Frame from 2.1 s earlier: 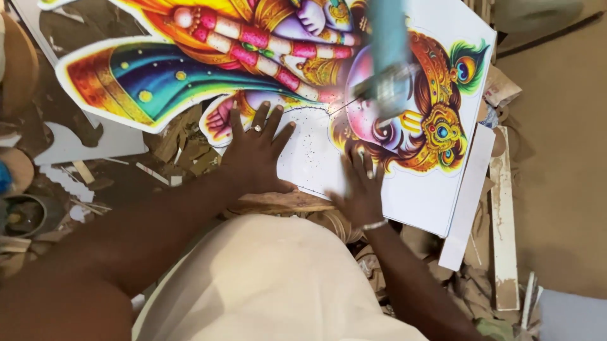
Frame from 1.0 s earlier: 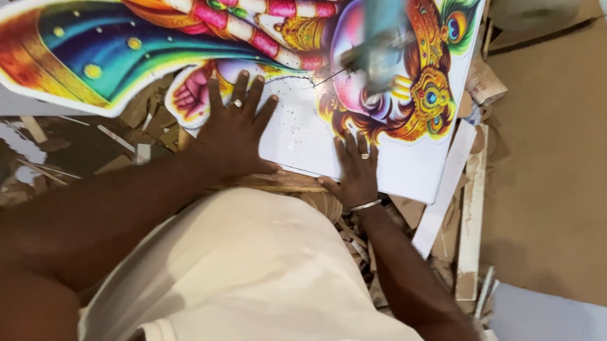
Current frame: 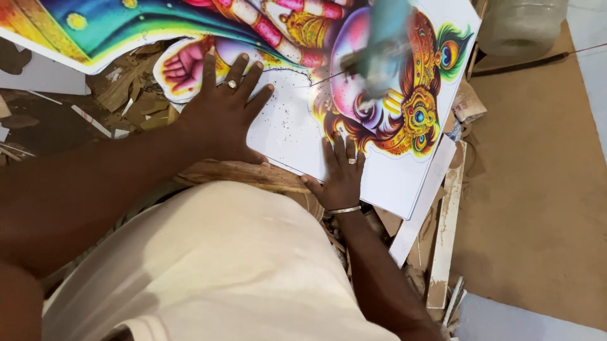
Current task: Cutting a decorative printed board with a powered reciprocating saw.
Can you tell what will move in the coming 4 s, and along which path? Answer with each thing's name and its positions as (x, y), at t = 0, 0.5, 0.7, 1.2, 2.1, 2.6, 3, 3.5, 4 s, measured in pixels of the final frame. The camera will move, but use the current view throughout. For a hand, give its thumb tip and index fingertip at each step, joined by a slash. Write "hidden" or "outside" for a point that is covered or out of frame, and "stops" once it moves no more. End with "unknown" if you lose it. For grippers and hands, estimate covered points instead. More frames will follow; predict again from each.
white board printed with colorful Krishna figure: (305, 40) (304, 37) (303, 37) (308, 36) (310, 48) (314, 54) (314, 57) (309, 57) (308, 58)
left hand: (261, 162)/(268, 85) (262, 162)/(268, 84) (262, 162)/(268, 84) (258, 159)/(270, 81) (249, 162)/(269, 91) (245, 165)/(270, 96) (243, 165)/(272, 99) (241, 165)/(267, 101) (240, 164)/(266, 100)
right hand: (299, 178)/(327, 139) (299, 178)/(326, 139) (298, 177)/(326, 138) (295, 176)/(324, 138) (287, 187)/(319, 151) (283, 194)/(318, 156) (282, 194)/(319, 156) (277, 194)/(314, 157) (274, 192)/(312, 156)

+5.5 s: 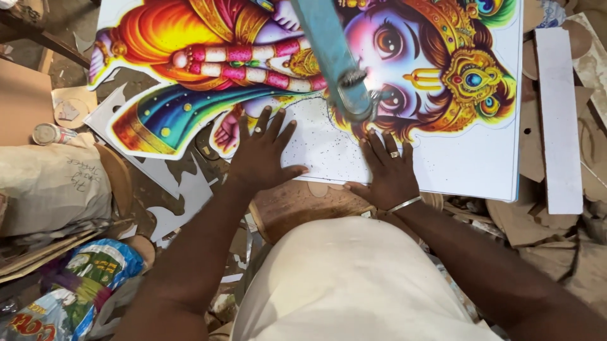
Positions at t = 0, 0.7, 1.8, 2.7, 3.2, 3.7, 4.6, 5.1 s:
white board printed with colorful Krishna figure: (305, 64) (315, 59) (304, 55) (307, 51) (313, 50) (317, 46) (321, 42) (323, 39)
left hand: (306, 171)/(292, 121) (298, 156)/(288, 113) (278, 135)/(274, 94) (273, 120)/(271, 82) (270, 111)/(269, 74) (265, 97)/(267, 64) (265, 85)/(270, 53) (266, 81)/(271, 50)
right hand: (349, 189)/(365, 140) (371, 195)/(376, 148) (349, 199)/(364, 155) (339, 198)/(357, 155) (331, 197)/(352, 157) (320, 192)/(344, 154) (313, 187)/(338, 152) (312, 185)/(337, 150)

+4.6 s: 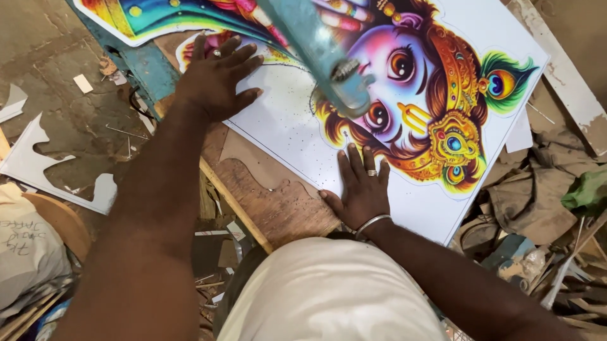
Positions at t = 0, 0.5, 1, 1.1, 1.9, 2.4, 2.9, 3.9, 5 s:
white board printed with colorful Krishna figure: (315, 42) (317, 38) (317, 38) (319, 35) (341, 39) (347, 41) (351, 42) (347, 30) (335, 2)
left hand: (258, 92)/(258, 57) (259, 88)/(259, 54) (290, 99)/(262, 67) (289, 97)/(262, 65) (290, 92)/(263, 59) (291, 90)/(266, 58) (293, 88)/(267, 54) (295, 89)/(265, 56) (221, 49)/(159, 33)
right hand: (322, 192)/(343, 152) (322, 190)/(342, 151) (332, 193)/(343, 155) (356, 196)/(365, 158) (443, 180)/(480, 169) (370, 186)/(382, 150) (345, 177)/(354, 137) (342, 193)/(344, 150) (379, 155)/(368, 120)

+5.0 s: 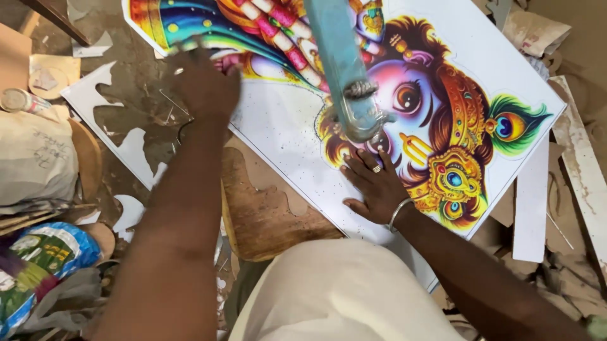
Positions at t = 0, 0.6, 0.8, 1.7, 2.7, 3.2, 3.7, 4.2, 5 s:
white board printed with colorful Krishna figure: (341, 63) (335, 52) (336, 53) (331, 66) (320, 70) (324, 65) (329, 61) (328, 63) (333, 67)
left hand: (238, 69)/(193, 42) (215, 53)/(191, 31) (210, 59)/(209, 46) (297, 131)/(271, 102) (316, 133)/(294, 103) (316, 131)/(296, 99) (314, 127)/(293, 96) (312, 124)/(292, 95) (311, 121)/(293, 95)
right hand: (345, 202)/(344, 167) (347, 198)/(344, 163) (348, 197)/(344, 164) (373, 189)/(362, 157) (381, 178)/(368, 146) (378, 176)/(366, 144) (376, 177)/(367, 142) (374, 183)/(365, 148) (369, 185)/(366, 149)

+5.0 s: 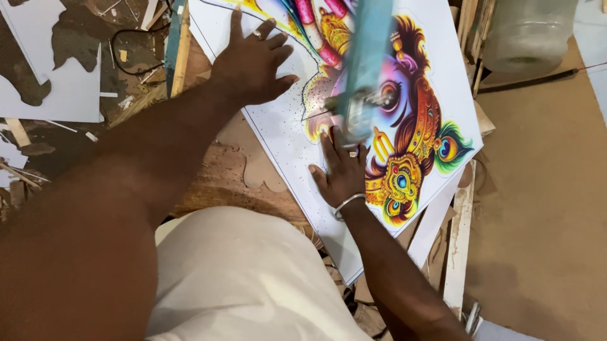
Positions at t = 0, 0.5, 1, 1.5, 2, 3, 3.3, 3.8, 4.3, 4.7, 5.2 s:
white board printed with colorful Krishna figure: (341, 40) (343, 43) (349, 49) (349, 55) (350, 61) (357, 59) (357, 60) (355, 51) (347, 54) (339, 43) (337, 43)
left hand: (293, 77)/(288, 42) (298, 70)/(292, 38) (298, 64)/(293, 37) (298, 60)/(293, 34) (300, 57)/(297, 29) (298, 47)/(298, 20) (300, 42)/(298, 19) outside (221, 19)/outside (258, 53)/(251, 11) (266, 45)/(263, 7)
right hand: (311, 166)/(326, 132) (307, 165)/(326, 131) (300, 165)/(321, 133) (294, 163)/(317, 134) (286, 161)/(312, 134) (274, 153)/(302, 128) (273, 149)/(302, 126) (272, 145)/(303, 122) (274, 143)/(303, 124) (273, 141)/(301, 124) (270, 139)/(297, 120)

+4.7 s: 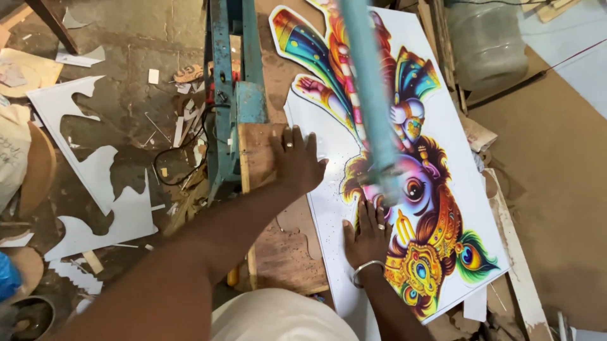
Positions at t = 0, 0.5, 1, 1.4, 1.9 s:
left hand: (324, 161)/(310, 134) (326, 153)/(316, 128) (327, 141)/(315, 118) (323, 140)/(305, 118) (329, 135)/(314, 111)
right hand: (346, 223)/(364, 202) (343, 221)/(360, 200) (343, 213)/(360, 193) (336, 197)/(356, 178) (333, 195)/(354, 176)

